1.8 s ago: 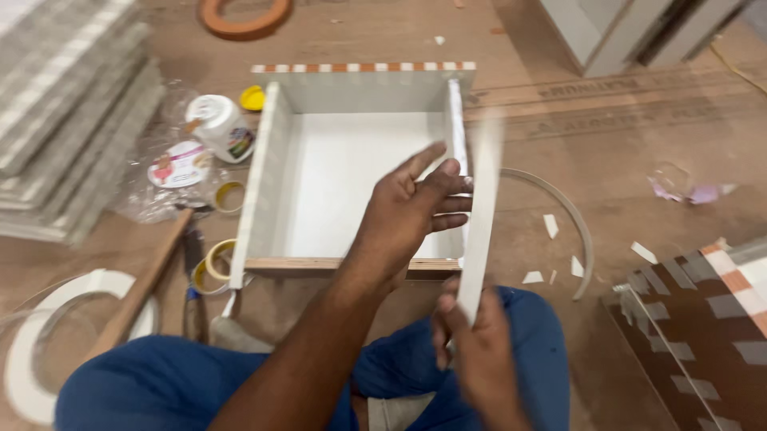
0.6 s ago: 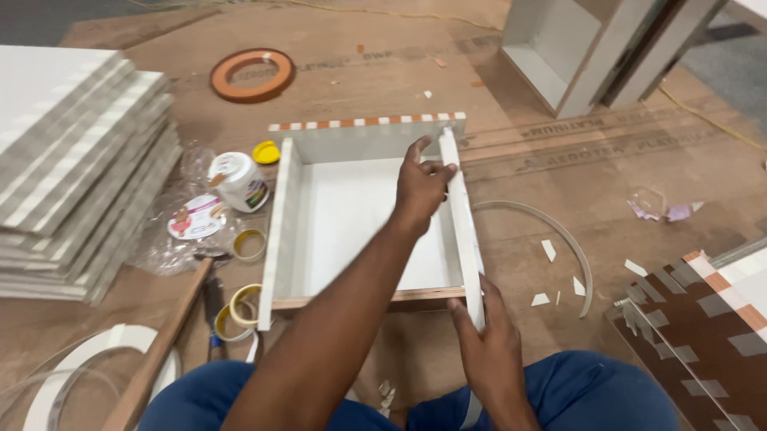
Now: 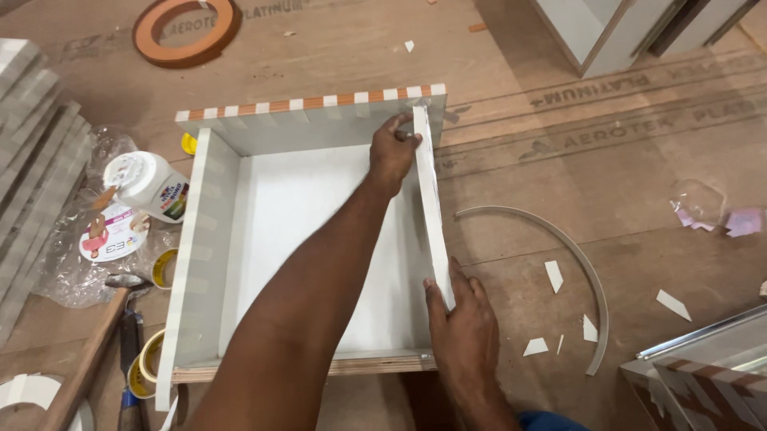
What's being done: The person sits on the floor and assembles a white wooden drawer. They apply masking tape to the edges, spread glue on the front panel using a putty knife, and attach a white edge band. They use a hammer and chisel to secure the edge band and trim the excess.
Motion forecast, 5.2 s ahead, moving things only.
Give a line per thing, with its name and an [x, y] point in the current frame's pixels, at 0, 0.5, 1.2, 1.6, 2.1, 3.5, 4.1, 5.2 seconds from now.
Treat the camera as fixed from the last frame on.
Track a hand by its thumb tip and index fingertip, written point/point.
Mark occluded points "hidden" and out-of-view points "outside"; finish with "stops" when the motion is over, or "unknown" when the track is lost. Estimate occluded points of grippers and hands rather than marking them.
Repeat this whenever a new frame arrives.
white edge band strip: [437, 245] [426, 237] stops
left hand: [421, 138]/[413, 117] [414, 139]/[403, 121] [413, 135]/[399, 119] [422, 139]/[404, 117] [412, 131]/[401, 108] [422, 190]/[376, 168] [415, 138]/[375, 144] [422, 169]/[373, 157]
right hand: [432, 284]/[451, 257] [421, 287]/[442, 252] [423, 293]/[444, 269] [422, 293]/[441, 269] [427, 309]/[445, 286] [442, 341]/[449, 349] [440, 338]/[446, 345] [440, 353]/[446, 354]

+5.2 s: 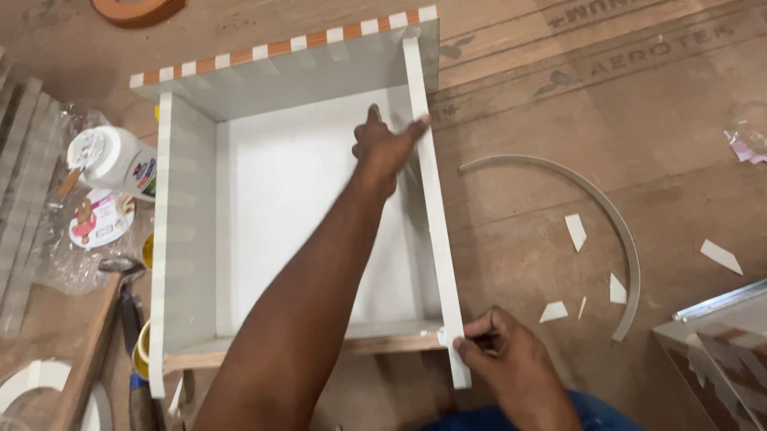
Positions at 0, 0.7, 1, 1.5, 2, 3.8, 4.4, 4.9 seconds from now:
white edge band strip: [435, 210] [435, 199] [439, 216] [438, 218] [441, 205] [406, 244] stops
cream masking tape roll with yellow core: [145, 341] [145, 341] [145, 341] [145, 341] [145, 341] [145, 341] [138, 348] [73, 332]
left hand: [432, 123]/[373, 110] [431, 103]/[390, 116] [456, 323]/[404, 248] [434, 134]/[388, 120] [417, 45]/[411, 73] [37, 427]/[34, 413] [154, 384]/[139, 351] [61, 382]/[79, 351]
right hand: [460, 344]/[467, 344] [455, 312]/[467, 312] [477, 313]/[471, 310] [460, 331]/[469, 322] [457, 328]/[469, 311] unknown

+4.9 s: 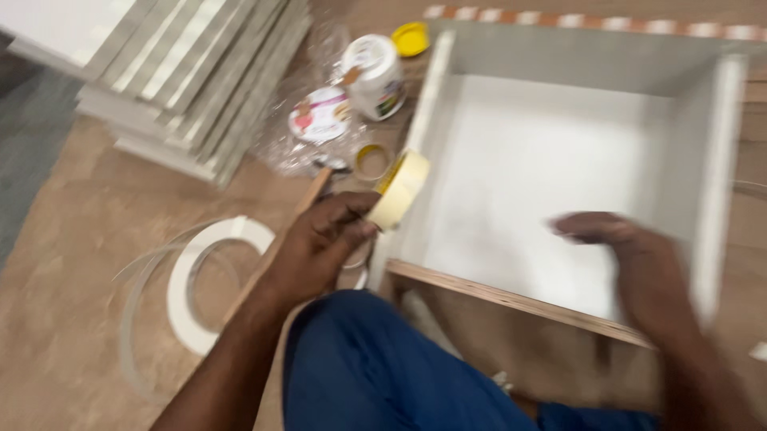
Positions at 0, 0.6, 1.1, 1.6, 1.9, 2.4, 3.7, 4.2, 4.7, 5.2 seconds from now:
cream masking tape roll with yellow core: [399, 189] [634, 185] [620, 95] [623, 83] [617, 88] [618, 99] [630, 107] [608, 132] [622, 112] [665, 104]
left hand: [369, 226]/[380, 208] [642, 215]/[637, 190] [658, 86]/[624, 100] [652, 51]/[631, 68] [645, 56]/[624, 70] [664, 65]/[624, 77] [677, 66]/[647, 84] [650, 105]/[627, 130] [630, 116]/[626, 117] [671, 98]/[650, 115]
right hand: [616, 217]/[572, 217] [705, 192]/[693, 180] [755, 81]/[733, 92] [726, 48]/[717, 58] [715, 52]/[711, 61] [681, 65]/[656, 74] [677, 66]/[717, 67] [677, 74]/[711, 72] [688, 69]/[704, 78] [722, 74]/[707, 87]

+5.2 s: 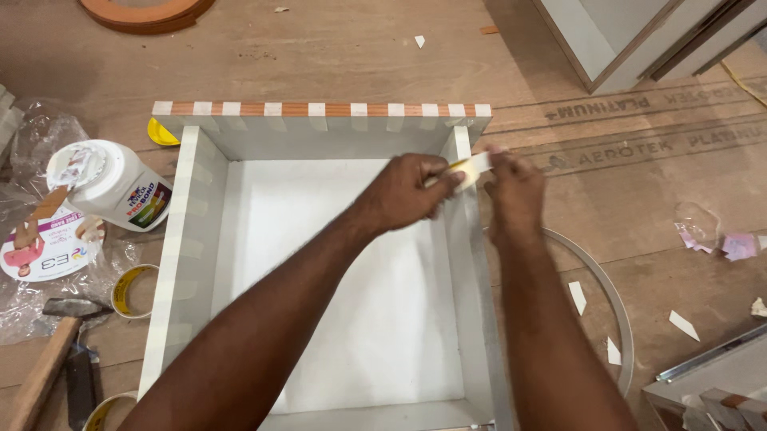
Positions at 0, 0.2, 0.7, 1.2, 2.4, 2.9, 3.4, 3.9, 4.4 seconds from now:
cream masking tape roll with yellow core: [453, 178] [424, 173] [413, 193] [417, 195] hidden [446, 205] [426, 204] [413, 229] [414, 231]
left hand: [453, 178]/[443, 191] [444, 167]/[428, 177] [453, 176]/[420, 185] [457, 178]/[423, 190] [429, 219]/[407, 242] [458, 221]/[456, 215] [442, 203]/[433, 215] [452, 212]/[420, 227] [455, 214]/[426, 228]
right hand: [488, 149]/[482, 159] [502, 148]/[494, 158] [476, 165]/[461, 167] [488, 158]/[475, 177] [463, 184]/[483, 186] [475, 195]/[480, 194] [509, 185]/[499, 194] [471, 202]/[454, 205] [459, 200]/[475, 215]

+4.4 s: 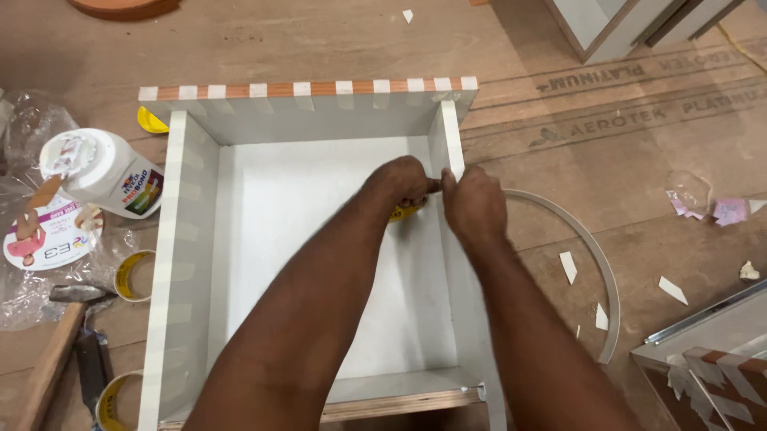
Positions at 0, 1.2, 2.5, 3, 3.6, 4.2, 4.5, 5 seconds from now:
cream masking tape roll with yellow core: [405, 207] [412, 218] [405, 233] [392, 259] [413, 249] [401, 270] [408, 271] [401, 297]
left hand: [445, 187]/[416, 204] [431, 215]/[414, 228] [446, 214]/[424, 235] [426, 242]/[407, 257] [433, 254]/[419, 264] [448, 254]/[412, 268] [454, 253]/[421, 269] [437, 267]/[425, 282]
right hand: [445, 173]/[463, 187] [498, 193]/[488, 201] [448, 206]/[475, 207] [442, 223]/[473, 206] [498, 235]/[487, 241] [468, 244]/[468, 238] [458, 244]/[473, 265] [450, 247]/[475, 254]

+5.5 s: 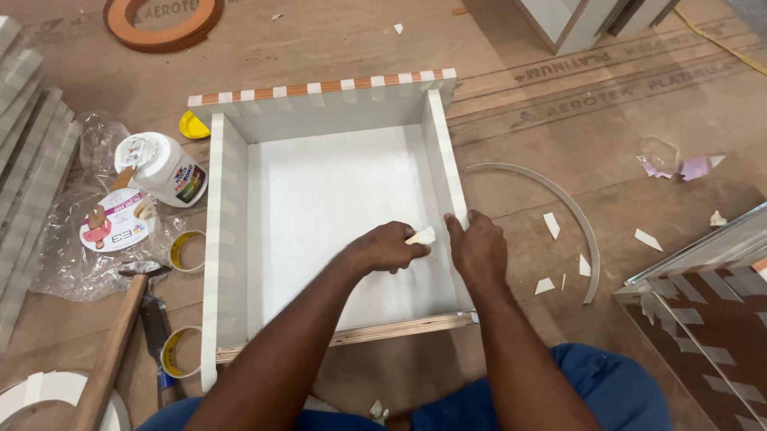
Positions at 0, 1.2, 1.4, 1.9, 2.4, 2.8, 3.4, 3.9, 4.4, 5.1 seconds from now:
cream masking tape roll with yellow core: [413, 241] [399, 256] [408, 256] [426, 249] [434, 255] [443, 261] [438, 260] [427, 262] [406, 284] [418, 289]
left hand: [426, 248]/[412, 256] [442, 238]/[415, 254] [437, 242]/[416, 253] [439, 234]/[423, 256] [433, 247]/[416, 268] [453, 276]/[450, 272] [460, 264]/[453, 274] [440, 263]/[432, 276] [447, 265]/[416, 285] [442, 261]/[427, 284]
right hand: [448, 215]/[466, 218] [454, 233]/[451, 231] [460, 223]/[456, 226] [444, 234]/[469, 228] [440, 241]/[466, 226] [459, 246]/[459, 249] [497, 238]/[500, 245] [487, 245]/[493, 247] [459, 253]/[449, 254] [449, 261]/[472, 258]

